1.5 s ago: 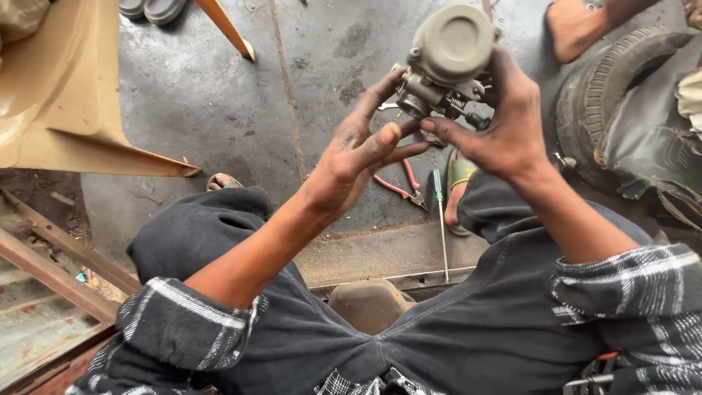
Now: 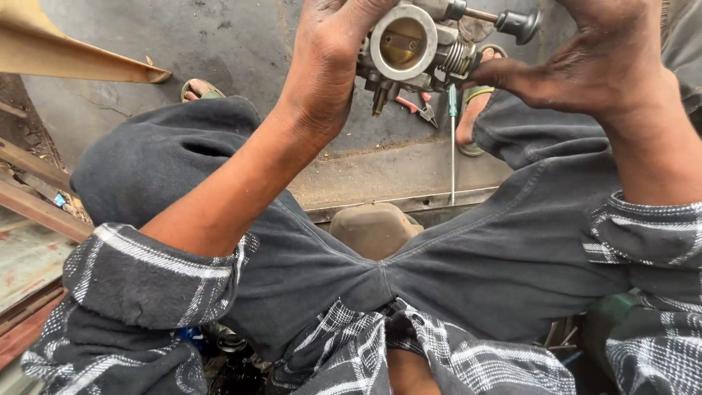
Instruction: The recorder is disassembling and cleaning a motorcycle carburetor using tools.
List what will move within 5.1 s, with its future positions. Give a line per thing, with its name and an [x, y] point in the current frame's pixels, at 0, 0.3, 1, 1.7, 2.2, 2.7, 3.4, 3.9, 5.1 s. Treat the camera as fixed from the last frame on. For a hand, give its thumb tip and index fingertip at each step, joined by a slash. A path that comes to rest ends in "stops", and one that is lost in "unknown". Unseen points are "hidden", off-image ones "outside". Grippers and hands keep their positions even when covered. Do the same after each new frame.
metal motorcycle carburetor: [415, 38] [419, 31] [449, 37] [448, 51] [461, 50] [448, 30] [425, 22] [408, 31] [406, 25]
left hand: outside/[408, 7] outside outside [404, 8]/outside [419, 34]/outside outside outside/[404, 1] outside outside

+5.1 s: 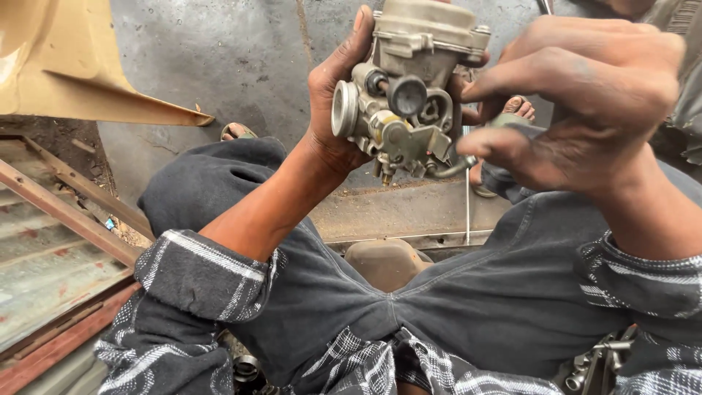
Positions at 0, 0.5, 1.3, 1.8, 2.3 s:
metal motorcycle carburetor: [408, 93] [427, 115] [427, 108] stops
left hand: [355, 11]/[446, 27] [380, 55]/[424, 74] [381, 59]/[413, 77] [385, 58]/[422, 76] [387, 56]/[422, 75]

